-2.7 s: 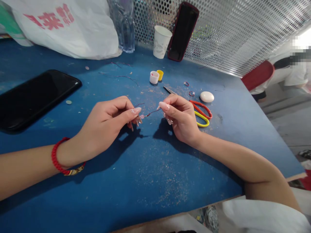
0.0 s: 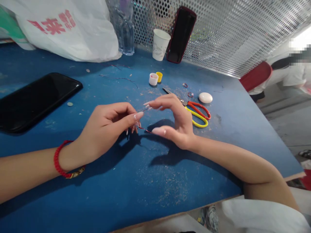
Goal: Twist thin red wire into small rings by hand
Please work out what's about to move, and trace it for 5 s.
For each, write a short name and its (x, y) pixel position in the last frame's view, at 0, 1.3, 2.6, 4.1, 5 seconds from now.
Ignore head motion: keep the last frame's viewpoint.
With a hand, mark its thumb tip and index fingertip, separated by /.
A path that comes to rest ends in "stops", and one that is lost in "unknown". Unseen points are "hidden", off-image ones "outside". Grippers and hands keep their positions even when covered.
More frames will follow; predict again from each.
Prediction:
thin red wire with a pale bead: (144, 129) (141, 129) (146, 120) (145, 121) (145, 124)
left hand: (142, 115)/(135, 128) (139, 116)/(137, 129) (147, 118)/(141, 117) (148, 120)/(144, 120) (148, 122)/(144, 123)
right hand: (148, 132)/(144, 111) (146, 133)/(143, 118) (145, 119)/(147, 111) (144, 117)/(147, 113) (145, 116)/(149, 114)

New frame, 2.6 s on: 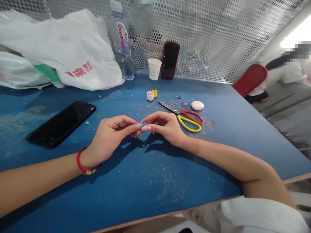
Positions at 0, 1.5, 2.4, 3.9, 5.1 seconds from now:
thin red wire with a pale bead: (142, 129) (142, 130) (142, 132) (141, 133) (140, 140)
left hand: (144, 128)/(139, 127) (145, 129)/(142, 130) (144, 131)/(142, 132) (144, 131)/(139, 130) (145, 131)/(140, 138)
right hand: (141, 128)/(144, 122) (141, 127)/(144, 124) (141, 126)/(145, 124) (142, 129)/(144, 128) (136, 141)/(145, 134)

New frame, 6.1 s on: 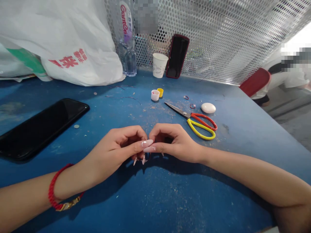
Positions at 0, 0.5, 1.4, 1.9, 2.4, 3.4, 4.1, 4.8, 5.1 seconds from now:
thin red wire with a pale bead: (146, 158) (147, 158) (150, 156) (152, 158) (153, 157) (154, 159) (154, 160) (157, 159) (154, 162)
left hand: (156, 146)/(147, 152) (150, 139)/(146, 153) (150, 137)/(149, 150) (152, 138)/(146, 150) (157, 140)/(149, 149) (153, 141)/(149, 151) stops
right hand: (142, 154)/(152, 147) (142, 154)/(151, 145) (146, 142)/(151, 145) (145, 142)/(155, 143) (147, 141)/(155, 142) (144, 153)/(157, 149) (145, 154)/(154, 153) (150, 138)/(159, 139) (142, 149)/(153, 150)

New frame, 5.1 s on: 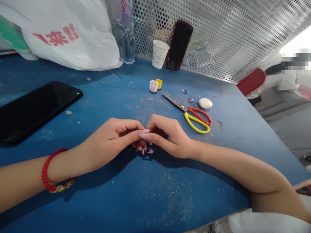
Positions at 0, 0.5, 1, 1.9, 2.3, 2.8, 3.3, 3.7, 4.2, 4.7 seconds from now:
thin red wire with a pale bead: (151, 151) (151, 151) (153, 152) (147, 132) (145, 132) (150, 130) (150, 132) (146, 137) (147, 147) (148, 147)
left hand: (149, 133)/(145, 147) (151, 133)/(145, 146) (152, 135)/(147, 147) (145, 121)/(145, 128) (142, 124)/(139, 132) (143, 129)/(136, 144) (147, 136)/(138, 149) (145, 141)/(131, 153) (149, 144)/(130, 161) (148, 158)/(145, 148)
right hand: (139, 138)/(150, 140) (139, 136)/(151, 133) (141, 139)/(150, 138) (142, 141)/(150, 139) (143, 142)/(151, 141) (146, 137)/(155, 137) (147, 135)/(155, 132) (144, 142)/(150, 132) (146, 153)/(148, 141) (147, 156)/(149, 145)

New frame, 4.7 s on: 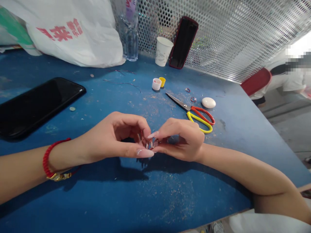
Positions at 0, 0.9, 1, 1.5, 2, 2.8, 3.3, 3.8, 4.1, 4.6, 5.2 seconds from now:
thin red wire with a pale bead: (151, 145) (148, 133) (149, 135) (149, 138) (151, 133) (151, 130) (150, 130) (147, 129) (149, 128) (150, 134) (151, 134)
left hand: (150, 155)/(148, 146) (156, 143)/(145, 140) (158, 144)/(147, 142) (154, 136)/(145, 140) (155, 129)/(143, 138) (149, 123)/(137, 140) (148, 123)/(143, 138) (155, 127)/(148, 133) (153, 121)/(149, 129) (157, 127)/(149, 135) (153, 130)/(147, 140)
right hand: (151, 154)/(152, 143) (143, 157)/(152, 135) (141, 153)/(152, 136) (138, 148)/(150, 133) (142, 141)/(151, 133) (143, 140)/(149, 130) (144, 140)/(147, 128) (144, 140)/(148, 124) (147, 139)/(147, 123) (143, 145)/(145, 128) (145, 149)/(144, 126)

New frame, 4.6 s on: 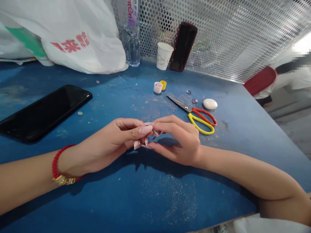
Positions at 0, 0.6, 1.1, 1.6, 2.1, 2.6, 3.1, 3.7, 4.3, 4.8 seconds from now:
thin red wire with a pale bead: (151, 137) (152, 137) (157, 133) (161, 123) (156, 127) (157, 130) (154, 140) (151, 148) (149, 157) (145, 164)
left hand: (157, 130)/(150, 137) (154, 133)/(149, 142) (155, 138)/(153, 138) (143, 138)/(163, 127) (140, 132)/(163, 117) (145, 130)/(160, 125) (148, 141)/(162, 144) (154, 195)/(131, 184) (157, 163)/(146, 162) (154, 163)/(146, 161)
right hand: (145, 147)/(146, 131) (147, 151)/(145, 128) (155, 137)/(145, 124) (157, 127)/(147, 112) (154, 133)/(148, 116) (151, 136)/(150, 120) (150, 143)/(148, 129) (150, 164)/(141, 157) (148, 167)/(144, 152) (139, 181)/(139, 160)

